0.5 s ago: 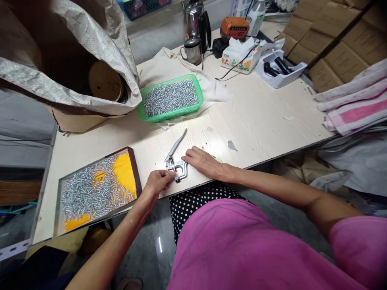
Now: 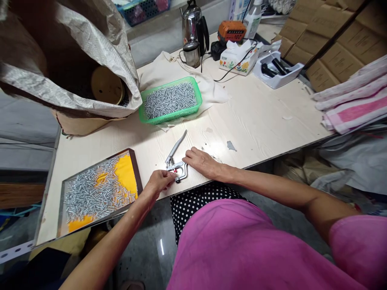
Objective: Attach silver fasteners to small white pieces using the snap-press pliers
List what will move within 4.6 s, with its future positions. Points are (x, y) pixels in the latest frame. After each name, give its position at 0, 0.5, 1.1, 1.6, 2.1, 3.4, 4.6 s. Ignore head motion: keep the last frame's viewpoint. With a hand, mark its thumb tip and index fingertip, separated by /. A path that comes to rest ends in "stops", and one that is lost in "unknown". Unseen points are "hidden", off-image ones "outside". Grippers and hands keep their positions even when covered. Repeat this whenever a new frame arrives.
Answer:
silver snap-press pliers: (180, 164) (183, 163) (185, 164) (190, 160) (179, 170) stops
left hand: (183, 174)/(173, 182) (184, 175)/(174, 182) (188, 167)/(182, 154) (190, 162)/(189, 161) (204, 180)/(201, 165) (133, 179)/(137, 179) (177, 180)/(169, 188)
right hand: (188, 162)/(186, 165) (192, 161)/(176, 144) (191, 164)/(187, 151) (193, 160)/(194, 160) (191, 148)/(190, 146) (178, 146)/(176, 144) (192, 168)/(191, 171)

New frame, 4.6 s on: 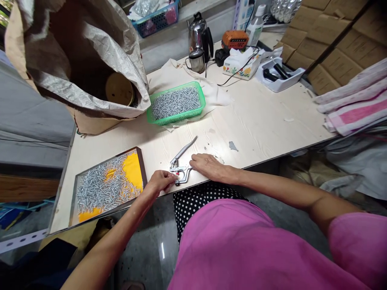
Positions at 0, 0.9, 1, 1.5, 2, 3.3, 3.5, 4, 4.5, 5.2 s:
silver snap-press pliers: (184, 168) (185, 168) (185, 169) (191, 166) (190, 163) (178, 169) (178, 169) (182, 169) stops
left hand: (180, 177)/(173, 184) (184, 179)/(171, 185) (182, 179)/(170, 188) (192, 169)/(190, 155) (190, 164)/(189, 156) (120, 168)/(125, 171) (121, 167)/(124, 171) (175, 174)/(172, 180) (178, 176)/(174, 183) (182, 177)/(174, 185)
right hand: (195, 166)/(195, 169) (195, 170)/(189, 151) (195, 169)/(192, 155) (199, 168)/(194, 155) (196, 163)/(193, 154) (171, 105)/(170, 102) (181, 125)/(178, 123) (193, 165)/(193, 168) (193, 164)/(194, 168) (193, 169)/(183, 149)

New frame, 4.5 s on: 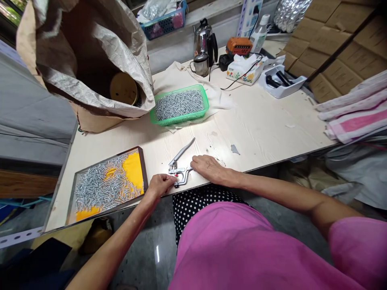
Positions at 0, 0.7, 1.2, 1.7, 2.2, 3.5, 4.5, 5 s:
silver snap-press pliers: (183, 169) (184, 170) (187, 168) (191, 162) (182, 169) (182, 174) stops
left hand: (180, 177)/(175, 184) (183, 178)/(175, 186) (187, 172)/(183, 163) (192, 166)/(191, 164) (200, 177)/(198, 164) (127, 158)/(131, 158) (171, 179)/(172, 178) (180, 179)/(175, 184)
right hand: (195, 166)/(195, 170) (194, 170)/(185, 150) (194, 168)/(194, 157) (194, 162)/(195, 163) (192, 154)/(192, 153) (184, 109)/(181, 101) (194, 170)/(196, 172) (196, 168)/(196, 172)

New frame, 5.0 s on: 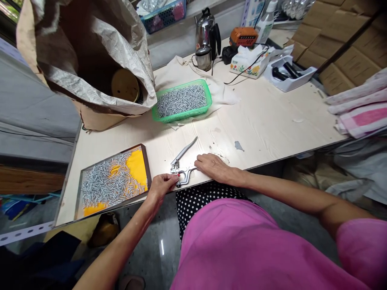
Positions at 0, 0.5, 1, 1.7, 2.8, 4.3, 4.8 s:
silver snap-press pliers: (185, 169) (186, 169) (186, 168) (186, 169) (193, 160) (183, 171) (183, 171)
left hand: (183, 176)/(178, 181) (184, 177)/(175, 184) (185, 179)/(177, 185) (185, 179)/(174, 188) (193, 163)/(192, 159) (139, 153)/(143, 152) (136, 155)/(139, 156)
right hand: (199, 165)/(199, 169) (199, 166)/(199, 169) (196, 174)/(189, 154) (196, 169)/(193, 155) (198, 160)/(199, 157) (180, 103)/(180, 90) (192, 173)/(192, 171)

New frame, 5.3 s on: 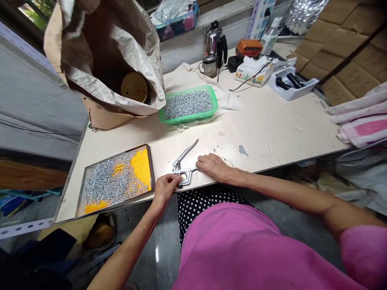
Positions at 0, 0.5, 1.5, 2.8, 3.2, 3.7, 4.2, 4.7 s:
silver snap-press pliers: (187, 170) (187, 170) (188, 170) (190, 171) (191, 171) (197, 172) (198, 161) (197, 160)
left hand: (183, 175)/(180, 180) (182, 176)/(178, 183) (188, 179)/(180, 185) (186, 180)/(181, 187) (185, 180)/(181, 188) (197, 176)/(197, 159) (200, 161)/(197, 155) (199, 160)/(196, 151)
right hand: (198, 168)/(200, 170) (199, 167)/(201, 170) (199, 167)/(200, 170) (193, 166)/(192, 151) (200, 174)/(192, 153) (202, 175)/(195, 155) (204, 159)/(204, 155) (203, 159)/(200, 149)

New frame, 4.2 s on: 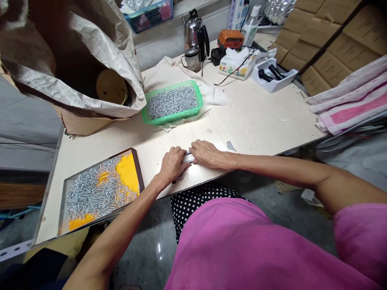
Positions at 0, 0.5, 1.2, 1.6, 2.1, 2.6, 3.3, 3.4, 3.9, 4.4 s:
silver snap-press pliers: (187, 162) (185, 161) (175, 173) (167, 168) (167, 168) (175, 166) stops
left hand: (189, 162)/(186, 156) (188, 161)/(184, 151) (203, 175)/(200, 163) (187, 186)/(190, 182) (128, 158)/(130, 158) (158, 172)/(159, 174) (174, 174)/(169, 180) (175, 175)/(169, 183) stops
right hand: (193, 159)/(193, 154) (192, 159)/(188, 148) (171, 171)/(172, 172) (159, 171)/(158, 174) (167, 114)/(167, 110) (186, 164)/(188, 166) (187, 164)/(187, 166) (187, 164)/(187, 165) (188, 172)/(178, 149) (187, 168)/(178, 151)

